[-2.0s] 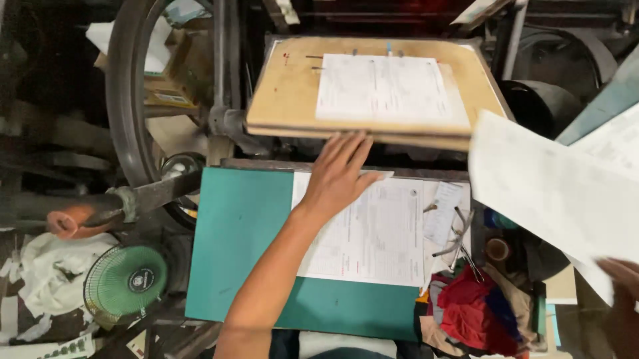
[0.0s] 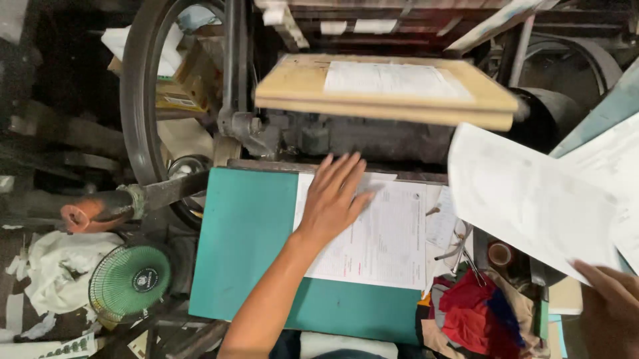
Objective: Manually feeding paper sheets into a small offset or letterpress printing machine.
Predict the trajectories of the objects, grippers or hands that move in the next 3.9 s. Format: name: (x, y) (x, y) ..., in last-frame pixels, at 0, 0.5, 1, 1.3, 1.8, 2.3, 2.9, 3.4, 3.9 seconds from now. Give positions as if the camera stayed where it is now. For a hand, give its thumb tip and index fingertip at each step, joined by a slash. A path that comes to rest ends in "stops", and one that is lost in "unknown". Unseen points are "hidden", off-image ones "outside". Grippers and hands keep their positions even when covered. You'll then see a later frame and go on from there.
printed paper form: (387, 79) (360, 195) (351, 232) (370, 227) (370, 227) (370, 227) hidden hidden hidden
printed paper form: hidden (397, 104) (398, 86) (396, 90) (394, 97) (392, 104) (351, 234) (365, 229) (365, 229)
printed paper form: (609, 165) (609, 165) (629, 180) (637, 186) (628, 233) (505, 164) (383, 100) hidden hidden
printed paper form: hidden hidden hidden hidden hidden (604, 202) (604, 202) (604, 202) (614, 223)
left hand: (370, 194)/(358, 162) (322, 204)/(326, 189) (325, 290)/(300, 237) (327, 278)/(306, 232) (453, 267)/(459, 220) (395, 165)/(385, 122) (318, 277)/(319, 256) (330, 285)/(306, 237) (340, 258)/(319, 213)

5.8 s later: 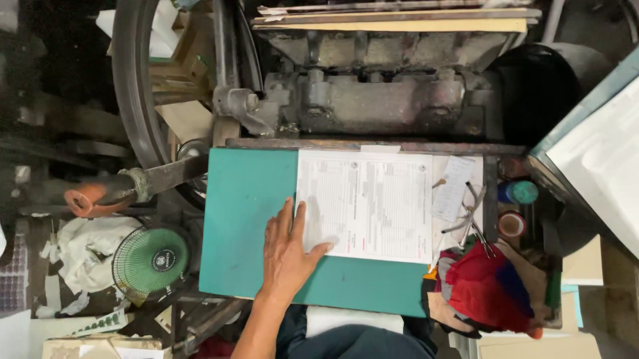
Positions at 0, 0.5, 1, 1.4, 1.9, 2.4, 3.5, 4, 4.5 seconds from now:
printed paper form: hidden (381, 71) (357, 212) (358, 212) (358, 212) (358, 212) hidden hidden hidden
printed paper form: hidden (456, 106) (377, 67) (373, 102) (367, 152) (360, 208) stops
printed paper form: hidden (585, 154) (585, 154) (585, 154) outside (556, 155) hidden hidden (377, 72)
printed paper form: hidden hidden hidden hidden hidden hidden (630, 170) outside (482, 123)
left hand: (328, 248)/(299, 202) (375, 132)/(357, 93) (305, 252)/(313, 238) (329, 271)/(291, 226) (326, 266)/(296, 212) (378, 151)/(363, 109) (324, 266)/(296, 226) (326, 255)/(296, 212) (378, 132)/(359, 93)

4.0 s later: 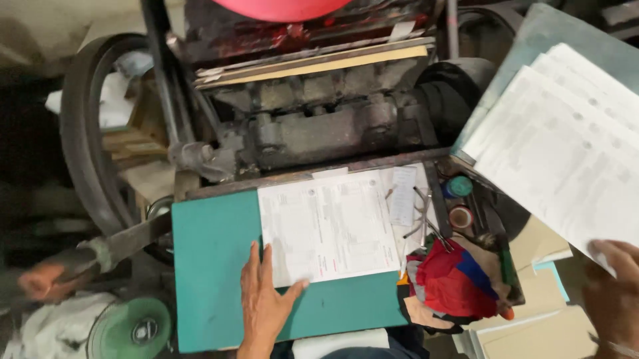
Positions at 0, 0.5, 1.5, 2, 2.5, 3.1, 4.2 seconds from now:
printed paper form: hidden (317, 107) (313, 231) (330, 230) (330, 230) hidden hidden
printed paper form: (559, 165) (413, 134) hidden hidden (320, 106) (318, 238) (329, 228)
printed paper form: hidden (509, 125) (509, 125) hidden hidden (314, 99) (335, 240)
printed paper form: hidden hidden hidden hidden hidden (498, 166) (533, 168)
left hand: (303, 282)/(268, 246) (329, 157)/(305, 126) (310, 296)/(272, 249) (313, 288)/(276, 244) (336, 165)/(312, 130) (282, 283)/(285, 265) (320, 230)/(303, 200)
right hand: (587, 258)/(598, 252) (474, 178)/(467, 174) (475, 188)/(500, 166) unknown

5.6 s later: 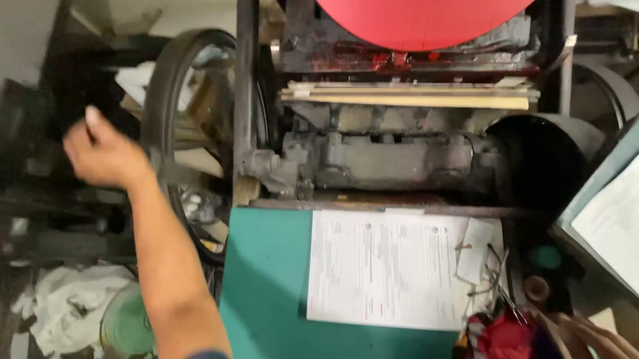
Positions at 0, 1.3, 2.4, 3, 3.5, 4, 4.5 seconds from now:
left hand: (94, 110)/(92, 121) (333, 299)/(308, 274) (352, 301)/(331, 248) (363, 300)/(332, 251) (367, 304)/(340, 253) (365, 302)/(338, 251) (355, 276)/(326, 226)
right hand: (578, 327)/(581, 314) (422, 155)/(438, 123) (506, 340)/(512, 321) (537, 332)/(541, 314) (509, 320)/(514, 302) (501, 320)/(503, 300) (493, 313)/(499, 293)

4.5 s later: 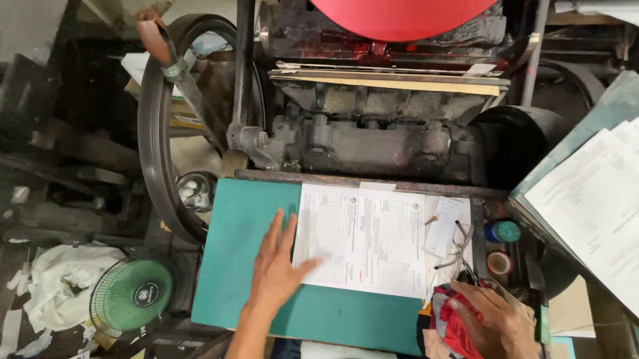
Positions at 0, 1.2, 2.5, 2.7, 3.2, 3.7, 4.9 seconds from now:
press lever with orange handle: (168, 56) (146, 83) (121, 208) stops
printed paper form: (383, 112) (383, 112) (383, 112) (383, 112) (363, 206) (350, 244) (361, 235)
printed paper form: (591, 214) (591, 214) (594, 236) (528, 208) (386, 119) (377, 96) (377, 96)
printed paper form: hidden hidden hidden hidden (560, 205) (560, 205) (559, 231)
left hand: (317, 262)/(291, 213) (185, 94)/(154, 65) (324, 236)/(312, 215) (371, 198)/(364, 168) (324, 211)/(333, 197) (323, 302)/(297, 245) (353, 219)/(343, 192)
right hand: (450, 301)/(456, 281) (402, 175)/(409, 146) (572, 295)/(584, 282) (553, 295)/(554, 271) (444, 145)/(435, 147) (437, 209)/(439, 189) (584, 328)/(581, 302)

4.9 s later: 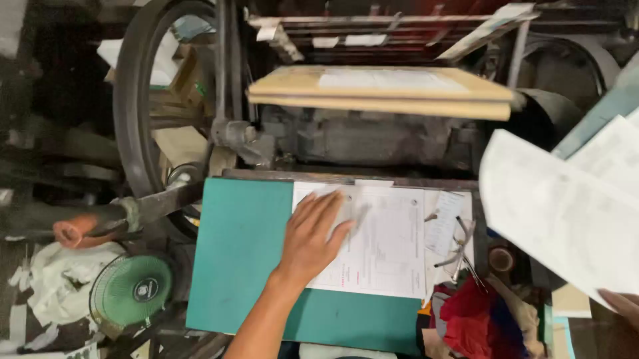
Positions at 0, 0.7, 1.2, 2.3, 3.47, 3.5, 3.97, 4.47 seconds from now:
printed paper form: (381, 79) (343, 227) (357, 239) (357, 239) hidden hidden hidden hidden
printed paper form: (564, 214) (383, 100) (359, 239) stops
printed paper form: hidden (579, 196) (579, 196) (565, 192) hidden hidden hidden (377, 92)
printed paper form: hidden hidden hidden hidden (605, 189) (605, 189) (627, 220) hidden
left hand: (351, 222)/(339, 194) (305, 260)/(316, 247) (322, 292)/(297, 247) (374, 201)/(364, 169) (328, 295)/(302, 249) (328, 296)/(301, 248) (327, 289)/(301, 237) (363, 215)/(354, 187)
right hand: (589, 314)/(586, 287) (432, 124)/(422, 124) (496, 230)/(513, 211) (570, 285)/(578, 267) (513, 241)/(532, 221) (530, 249)/(554, 230) (612, 302)/(634, 303) unknown

